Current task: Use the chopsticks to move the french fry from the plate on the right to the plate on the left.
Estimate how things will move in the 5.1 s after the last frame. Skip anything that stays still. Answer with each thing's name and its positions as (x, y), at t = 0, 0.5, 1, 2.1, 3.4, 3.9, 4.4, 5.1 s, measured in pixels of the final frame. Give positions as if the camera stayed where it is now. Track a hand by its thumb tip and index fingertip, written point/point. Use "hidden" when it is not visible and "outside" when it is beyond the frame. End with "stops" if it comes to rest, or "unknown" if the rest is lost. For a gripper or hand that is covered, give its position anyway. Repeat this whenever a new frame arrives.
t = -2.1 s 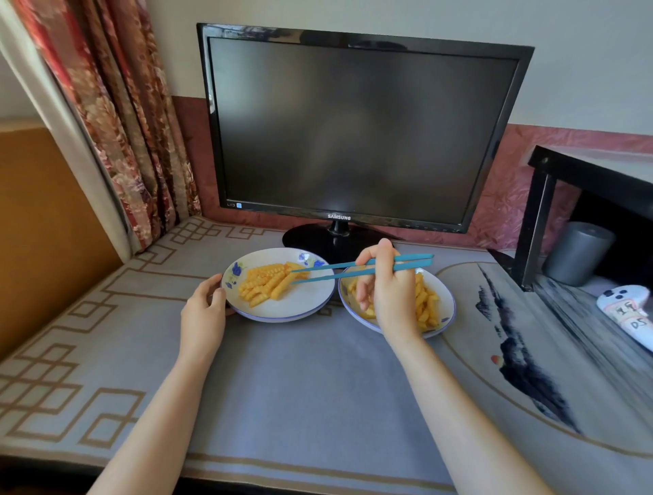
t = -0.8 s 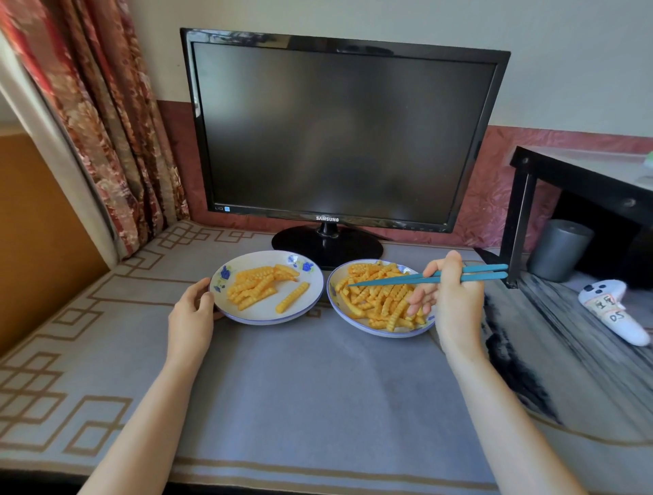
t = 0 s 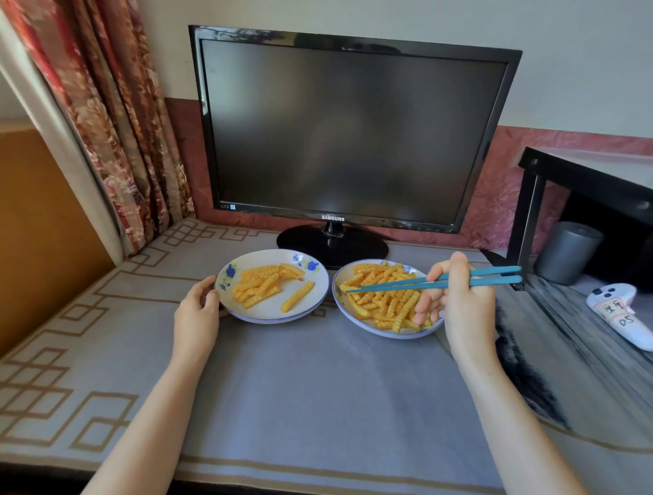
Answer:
blue chopsticks: (435, 283) (425, 280) (436, 272) (413, 259) (431, 273) (415, 269) (404, 259) (347, 262)
crinkle-cut french fry: hidden hidden (353, 283) (324, 262) hidden hidden hidden hidden
crinkle-cut french fry: hidden hidden hidden hidden (351, 284) (348, 280) (322, 260) (278, 266)
right hand: (457, 256)/(431, 283) (445, 248)/(418, 279) (458, 241)/(431, 272) (443, 232)/(413, 257) (453, 245)/(427, 272) (433, 240)/(408, 267) (431, 232)/(402, 260) (365, 239)/(343, 261)

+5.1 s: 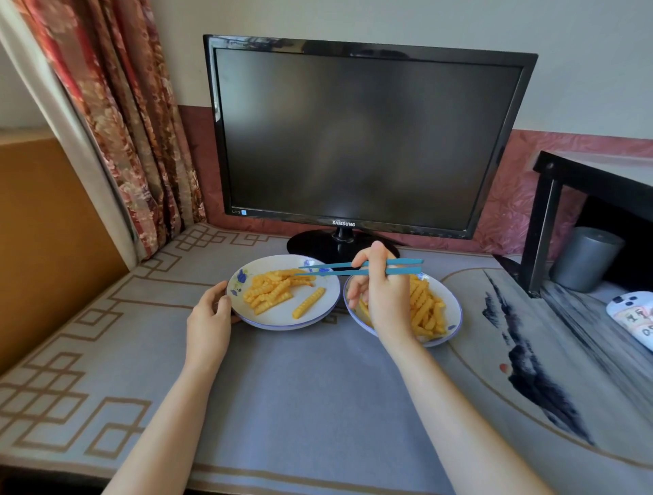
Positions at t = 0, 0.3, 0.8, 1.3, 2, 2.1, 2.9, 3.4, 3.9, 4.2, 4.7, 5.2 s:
blue chopsticks: (359, 268) (439, 269) (469, 294) (462, 298) (430, 283) (406, 277) (445, 280) (432, 289) (440, 294) (430, 286) (334, 292) (447, 280)
crinkle-cut french fry: (371, 313) (371, 313) (371, 313) (367, 308) (323, 283) (311, 278) (296, 286) stops
pair of crinkle-cut french fries: hidden hidden hidden hidden hidden hidden hidden (365, 306) (361, 301) (339, 282) (261, 308) (255, 313)
right hand: (378, 245)/(356, 267) (461, 243)/(437, 269) (487, 262)/(466, 292) (483, 266)/(461, 298) (461, 254)/(431, 282) (435, 251)/(406, 278) (466, 251)/(440, 281) (448, 260)/(426, 289) (465, 270)/(436, 295) (459, 269)/(432, 284) (357, 263)/(335, 293) (470, 254)/(443, 281)

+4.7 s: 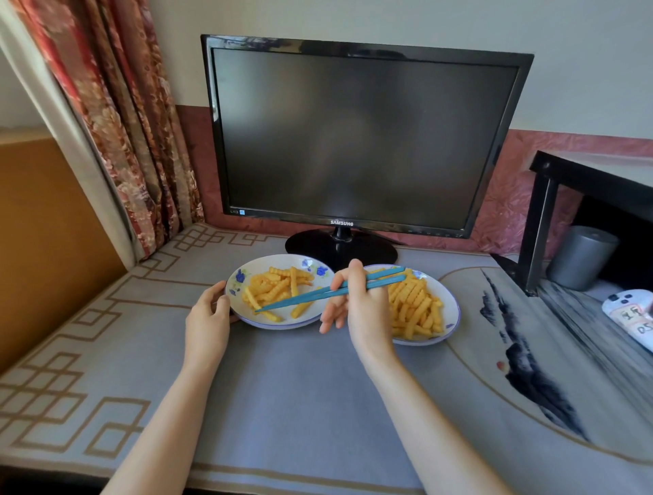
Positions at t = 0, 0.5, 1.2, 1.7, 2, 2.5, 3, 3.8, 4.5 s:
blue chopsticks: (333, 291) (445, 278) (478, 275) (460, 270) (470, 275) (374, 281) (380, 277) (452, 273) (463, 277)
crinkle-cut french fry: hidden hidden hidden (379, 283) (374, 276) (276, 291) (274, 304) stops
right hand: (355, 262)/(333, 292) (468, 252)/(440, 279) (504, 250)/(473, 273) (481, 245)/(453, 269) (500, 254)/(468, 273) (400, 254)/(377, 283) (401, 256)/(384, 279) (470, 249)/(444, 272) (491, 252)/(462, 276)

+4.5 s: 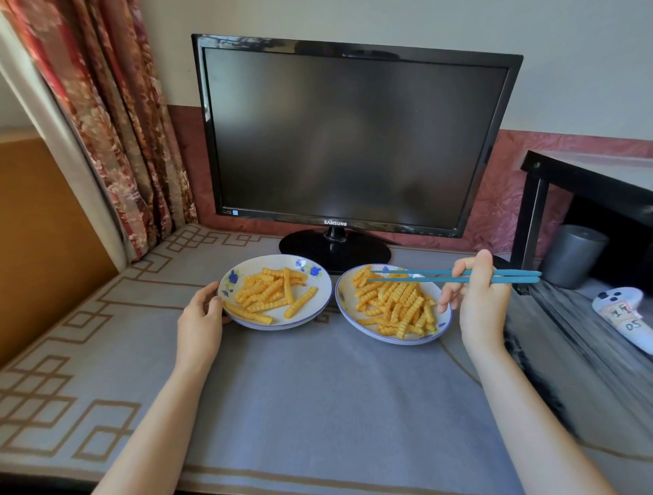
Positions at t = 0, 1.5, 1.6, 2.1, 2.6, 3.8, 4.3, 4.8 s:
blue chopsticks: (454, 277) (434, 274) (417, 271) (344, 288) (452, 270) (362, 281) (411, 266) (442, 268)
crinkle-cut french fry: (364, 278) (359, 276) (344, 273) (269, 308) (275, 309) stops
crinkle-cut french fry: hidden hidden hidden hidden (369, 280) (273, 297) stops
right hand: (482, 251)/(453, 275) (455, 247)/(429, 275) (441, 244)/(415, 271) (359, 257)/(341, 290) (476, 243)/(449, 269) (381, 253)/(359, 285) (433, 241)/(408, 265) (462, 246)/(435, 267)

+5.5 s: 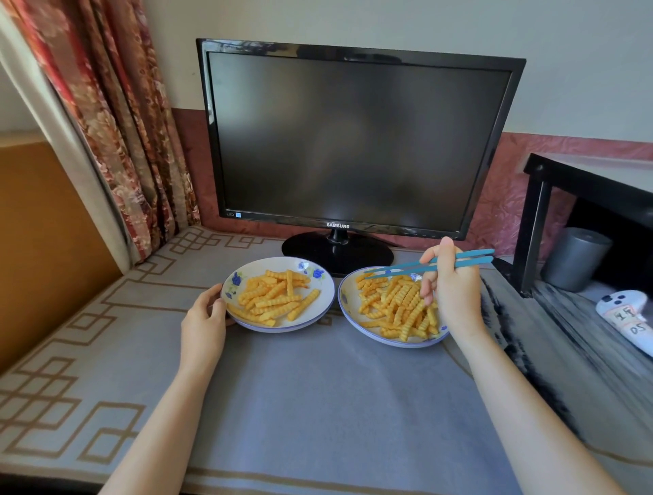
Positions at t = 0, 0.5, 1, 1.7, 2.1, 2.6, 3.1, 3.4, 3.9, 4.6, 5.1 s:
blue chopsticks: (433, 264) (430, 267) (360, 279) (443, 270) (428, 272) (433, 271) (357, 280) (405, 270) (446, 278) (435, 270) (402, 277)
crinkle-cut french fry: (365, 276) (364, 273) (298, 288) (302, 290) (302, 290) (302, 290) hidden hidden hidden hidden hidden
crinkle-cut french fry: hidden hidden hidden (370, 282) (370, 281) (363, 270) (288, 287) hidden hidden hidden hidden
crinkle-cut french fry: hidden hidden hidden hidden hidden hidden hidden hidden (373, 289) (350, 271) (300, 317)
right hand: (447, 239)/(423, 263) (451, 242)/(425, 268) (379, 252)/(361, 279) (462, 244)/(437, 268) (446, 245)/(422, 271) (456, 248)/(429, 272) (375, 255)/(355, 281) (427, 244)/(403, 269) (464, 249)/(439, 277) (459, 246)/(431, 272) (424, 249)/(403, 277)

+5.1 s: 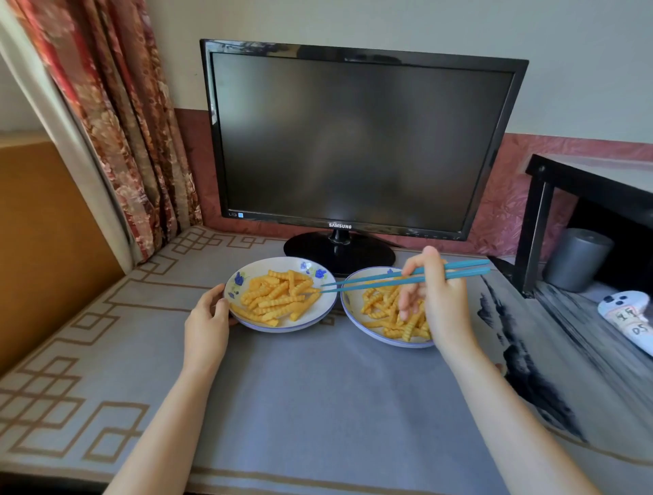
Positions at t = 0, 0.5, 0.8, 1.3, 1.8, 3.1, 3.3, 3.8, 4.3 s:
blue chopsticks: (405, 278) (436, 274) (433, 276) (376, 280) (410, 276) (445, 273) (441, 273) (439, 279) (447, 279)
crinkle-cut french fry: hidden (374, 283) (377, 281) (297, 298) (293, 304) stops
crinkle-cut french fry: hidden hidden hidden hidden hidden (380, 287) (374, 288) (362, 285) (367, 288)
right hand: (427, 250)/(407, 277) (450, 248)/(428, 273) (452, 251)/(430, 276) (396, 251)/(379, 280) (432, 247)/(412, 276) (458, 241)/(438, 273) (455, 241)/(433, 274) (459, 253)/(436, 279) (463, 248)/(442, 277)

